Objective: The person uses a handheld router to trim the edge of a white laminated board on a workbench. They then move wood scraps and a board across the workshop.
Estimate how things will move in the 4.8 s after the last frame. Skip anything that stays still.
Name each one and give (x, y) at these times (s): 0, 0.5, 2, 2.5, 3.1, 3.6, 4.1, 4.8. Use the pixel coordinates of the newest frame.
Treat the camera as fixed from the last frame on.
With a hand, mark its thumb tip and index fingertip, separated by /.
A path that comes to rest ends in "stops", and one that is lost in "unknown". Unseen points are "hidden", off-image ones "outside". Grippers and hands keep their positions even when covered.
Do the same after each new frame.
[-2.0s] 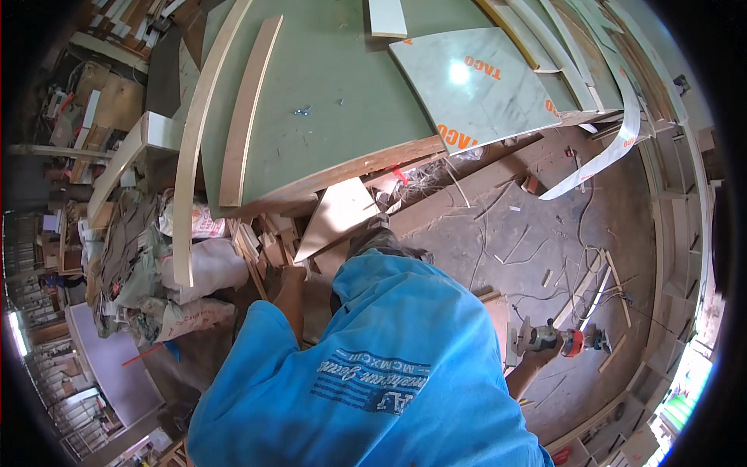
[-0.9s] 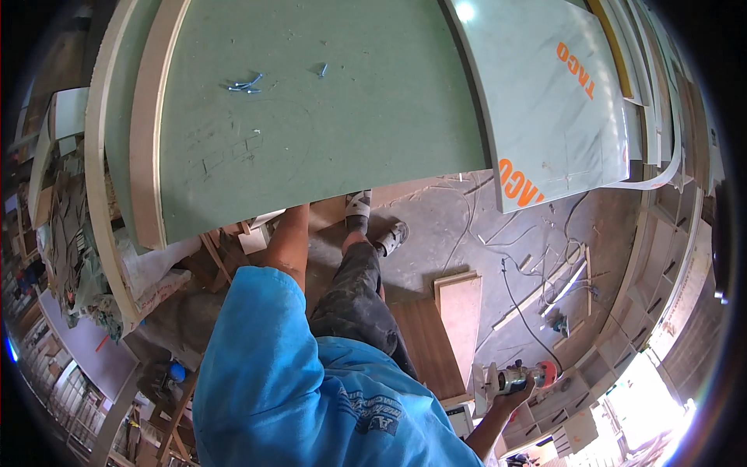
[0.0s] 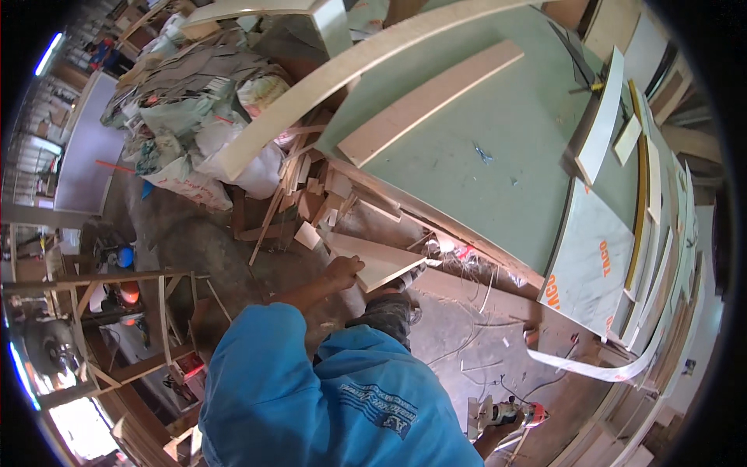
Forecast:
red and silver handheld router: (514, 414) (524, 401) outside (539, 436) (548, 399) (560, 356) (528, 361) (477, 440)
tapered plywood scrap: (376, 260) (317, 254) hidden hidden hidden hidden hidden hidden
left hand: (354, 276)/(358, 270) (302, 261)/(296, 254) (329, 207)/(334, 204) (602, 385)/(604, 379) (589, 412)/(589, 409) (578, 404)/(581, 375) (620, 397)/(612, 393) unknown
right hand: (522, 410)/(517, 404) (530, 386)/(524, 378) (490, 461)/(492, 454) (541, 430)/(545, 419) (544, 387)/(550, 395) (537, 357)/(560, 366) (512, 360)/(533, 368) (482, 430)/(479, 435)

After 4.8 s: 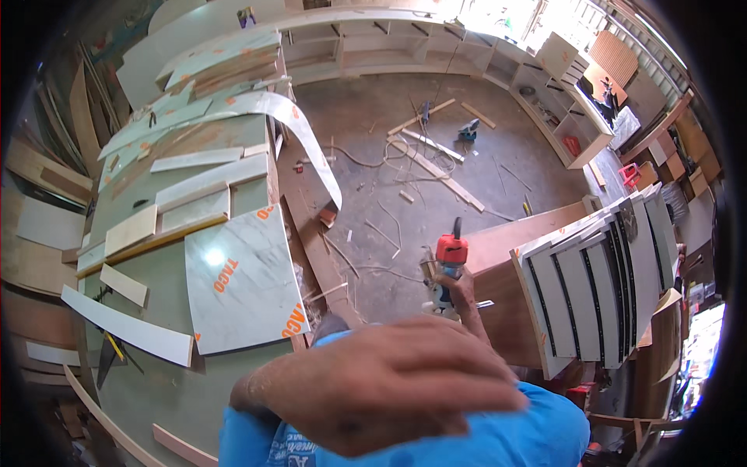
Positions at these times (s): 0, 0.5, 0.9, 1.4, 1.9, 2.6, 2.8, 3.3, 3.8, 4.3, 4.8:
red and silver handheld router: (448, 269) (484, 262) (497, 203) (500, 176) (489, 176) (457, 127) (464, 113) (457, 89) (437, 74) (434, 70) (454, 66)
left hand: (456, 428)/(505, 395) (330, 140)/(346, 97) (357, 236)/(352, 241) (354, 229)/(351, 237) (351, 176)/(346, 179) (358, 108)/(353, 111) (361, 97)/(356, 100) (383, 64)/(380, 67) (390, 46)/(387, 48) (413, 51)/(410, 53) (426, 51)/(423, 52)
right hand: (437, 277)/(443, 267) (474, 263)/(481, 259) (491, 203)/(495, 204) (496, 172)/(497, 177) (487, 172)/(487, 177) (450, 123)/(451, 130) (458, 109)/(459, 114) (454, 86)/(455, 91) (437, 70)/(436, 77) (434, 68)/(433, 73) (452, 64)/(453, 67)

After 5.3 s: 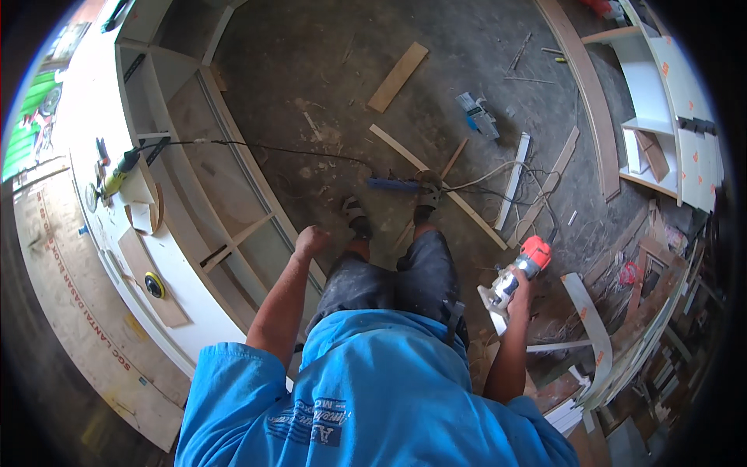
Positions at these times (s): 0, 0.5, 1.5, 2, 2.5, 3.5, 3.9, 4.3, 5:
red and silver handheld router: (519, 272) (485, 263) (485, 240) (497, 249) (536, 310) (473, 383) (502, 384) (523, 374) (565, 341)
black power cord with plug: (268, 148) (268, 148) (265, 193) (241, 151) (207, 176) hidden hidden hidden hidden
left hand: (329, 233)/(324, 235) (344, 221)/(338, 224) (371, 209)/(367, 209) (289, 182)/(279, 172) (356, 222)/(350, 223) (405, 202)/(405, 194) (513, 203)/(514, 196) (529, 193)/(525, 188) (631, 187)/(627, 184)
right hand: (514, 269)/(518, 265) (477, 261)/(482, 258) (473, 246)/(482, 237) (488, 253)/(493, 245) (527, 307)/(525, 305) (475, 387)/(473, 385) (509, 380)/(507, 378) (529, 370)/(526, 369) (573, 338)/(566, 336)

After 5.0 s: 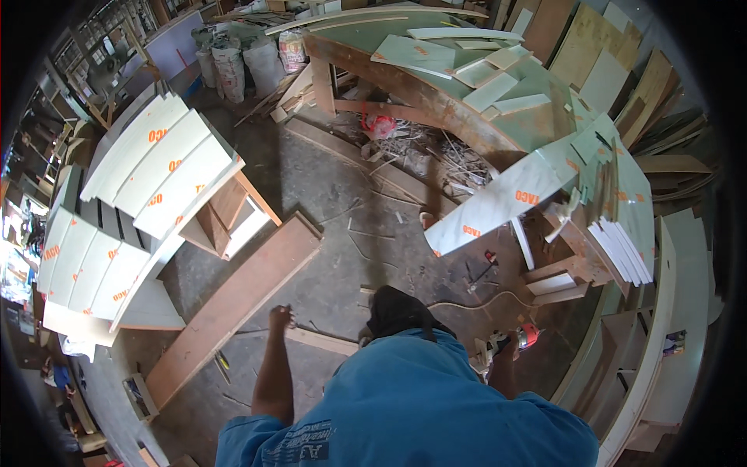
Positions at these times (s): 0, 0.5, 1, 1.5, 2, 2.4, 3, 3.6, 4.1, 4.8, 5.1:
red and silver handheld router: (514, 342) (493, 269) (464, 194) (391, 176) (377, 153) (360, 132) (294, 94) (278, 83) (312, 55) (367, 41) (377, 47)
white marble-look laminated board with TACO logos: (414, 55) (414, 55) (414, 55) (414, 55) (408, 54) (407, 55) (406, 70) (408, 71) (399, 52) (399, 64) (399, 64)
left hand: (284, 305)/(286, 313) (305, 290)/(298, 298) (295, 161)/(292, 162) (337, 80)/(337, 87) (376, 75)/(375, 83) (366, 75)/(365, 81) (363, 83)/(361, 88) (368, 82)/(364, 85) (375, 51)/(372, 56) (411, 61)/(421, 57) (411, 60)/(421, 57)
right hand: (508, 328)/(507, 329) (483, 242)/(475, 244) (452, 187)/(449, 190) (396, 167)/(396, 173) (381, 147)/(380, 152) (363, 127)/(362, 133) (298, 91)/(297, 98) (283, 80)/(282, 87) (318, 51)/(319, 61) (370, 41)/(374, 44) (382, 47)/(385, 50)

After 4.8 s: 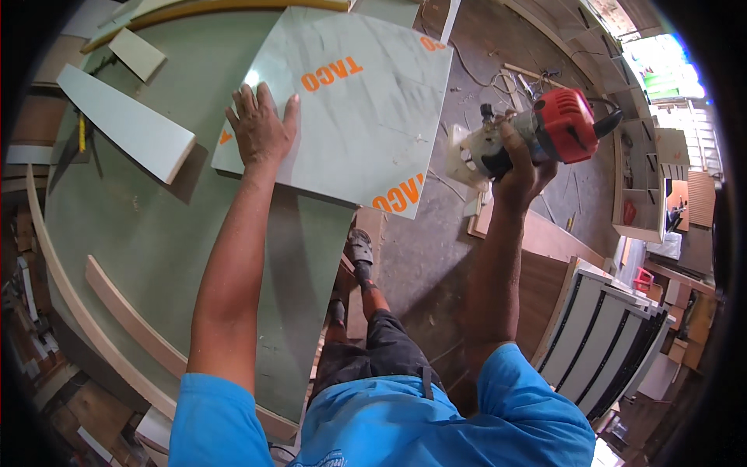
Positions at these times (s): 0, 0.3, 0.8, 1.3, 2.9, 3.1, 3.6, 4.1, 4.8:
red and silver handheld router: (531, 134) (500, 112) (496, 114) hidden (478, 117) (473, 116) (472, 114) (468, 112) (463, 107)
right hand: (510, 132)/(524, 115) (482, 103)/(496, 92) (489, 103)/(499, 92) unknown

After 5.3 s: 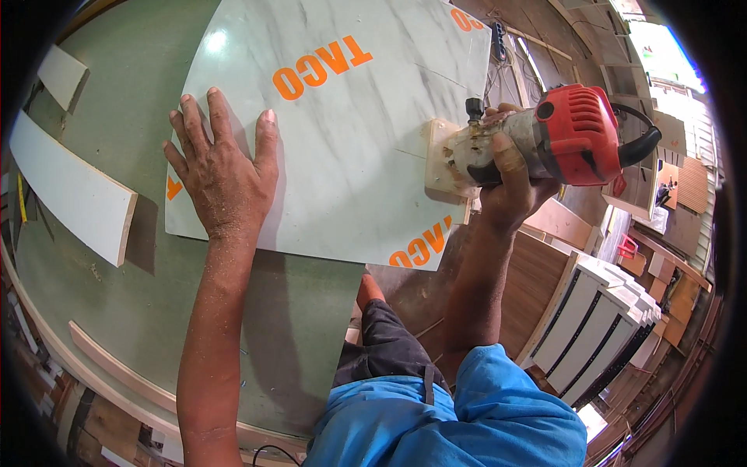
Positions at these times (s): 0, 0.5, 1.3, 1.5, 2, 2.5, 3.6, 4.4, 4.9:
red and silver handheld router: (532, 144) (531, 120) (532, 71) (535, 65) (535, 56) (534, 53) (531, 52) (525, 133) (532, 77)
right hand: (499, 140)/(532, 107) (505, 116)/(533, 86) (512, 63)/(531, 52) (513, 55)/(534, 44) (509, 48)/(535, 37) (509, 45)/(531, 35) (508, 39)/(533, 37) (507, 119)/(509, 106) (510, 61)/(531, 58)

